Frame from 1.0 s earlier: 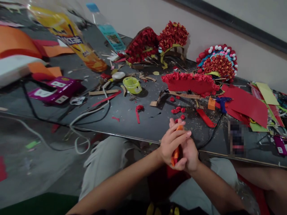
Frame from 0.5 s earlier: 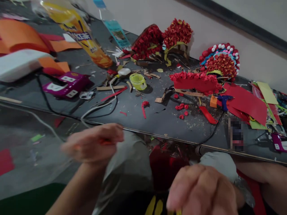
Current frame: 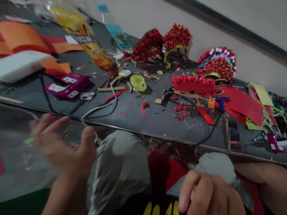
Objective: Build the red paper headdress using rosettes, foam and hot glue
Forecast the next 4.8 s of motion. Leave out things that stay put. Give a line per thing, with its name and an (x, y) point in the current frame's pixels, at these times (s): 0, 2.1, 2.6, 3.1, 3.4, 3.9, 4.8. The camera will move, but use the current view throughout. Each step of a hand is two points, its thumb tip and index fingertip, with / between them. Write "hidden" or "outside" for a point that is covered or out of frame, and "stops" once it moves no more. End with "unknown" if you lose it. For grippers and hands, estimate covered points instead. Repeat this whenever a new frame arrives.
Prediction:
red paper headdress with rosette trim: (196, 87) (181, 71) (171, 64) stops
left hand: (116, 122)/(113, 119) (166, 73)/(162, 74) (157, 71)/(155, 71) (161, 75)/(159, 76) (160, 75)/(157, 78) (160, 74)/(155, 78) (158, 77)/(156, 76)

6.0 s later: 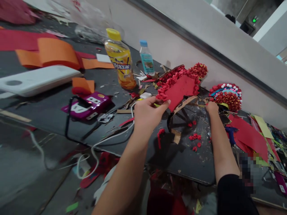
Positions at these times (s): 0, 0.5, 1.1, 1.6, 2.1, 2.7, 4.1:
red paper headdress with rosette trim: (179, 89) (183, 90) (195, 100) (195, 99) (195, 100) (194, 99) (193, 98)
leaf-shaped red piece with black patch: (209, 100) (216, 108) (199, 141) (188, 131) (186, 129) (185, 131) (183, 129)
left hand: (169, 102)/(165, 105) (173, 104)/(170, 106) (186, 112)/(182, 112) (186, 112)/(182, 113) (186, 113)/(182, 113) (185, 112)/(181, 112) (183, 111)/(180, 110)
right hand: (205, 105)/(208, 105) (225, 106)/(222, 106) (205, 135)/(204, 134) (192, 127)/(190, 124) (187, 121)/(189, 123) (184, 123)/(188, 126) (184, 120)/(184, 123)

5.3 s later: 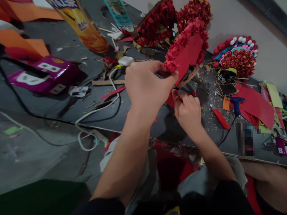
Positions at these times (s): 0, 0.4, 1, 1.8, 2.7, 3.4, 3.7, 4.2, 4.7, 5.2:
red paper headdress with rosette trim: (187, 51) (186, 48) (185, 47) (185, 48) (183, 49) (184, 50) (185, 51) (184, 50) (182, 48) (180, 47)
leaf-shaped red piece with black patch: (171, 100) (170, 102) (172, 109) (198, 127) (179, 106) (181, 106) (181, 108) (173, 99) stops
left hand: (175, 74)/(171, 73) (175, 73)/(170, 74) (173, 72)/(169, 73) (172, 71)/(169, 73) (172, 71)/(167, 73) (172, 72)/(167, 77) (171, 74)/(166, 78) (171, 75)/(165, 77) (171, 74)/(166, 78) (170, 74)/(165, 79)
right hand: (175, 100)/(172, 96) (172, 105)/(167, 98) (178, 118)/(172, 114) (209, 143)/(203, 145) (183, 105)/(184, 105) (186, 100)/(189, 101) (186, 102)/(190, 103) (173, 88)/(177, 87) (178, 90)/(180, 88) (179, 90)/(183, 88)

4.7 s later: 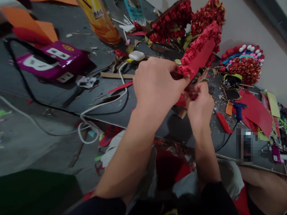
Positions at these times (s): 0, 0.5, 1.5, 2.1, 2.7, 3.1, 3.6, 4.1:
red paper headdress with rosette trim: (201, 53) (200, 51) (198, 50) (197, 48) (195, 45) (196, 45) (192, 42) (193, 42)
leaf-shaped red piece with black patch: (182, 100) (182, 101) (178, 102) (179, 102) (174, 110) (176, 102) (174, 109) (185, 127)
left hand: (186, 76)/(180, 78) (186, 76)/(179, 80) (184, 75)/(179, 76) (184, 75)/(178, 77) (184, 72)/(177, 76) (184, 73)/(180, 76) (183, 70)/(177, 76) (182, 70)/(177, 72)
right hand: (188, 91)/(191, 90) (188, 92)/(193, 90) (186, 91)/(189, 92) (185, 91)/(190, 92) (181, 104)/(186, 106) (181, 95)/(185, 100) (182, 103)/(187, 103) (193, 124)/(195, 127)

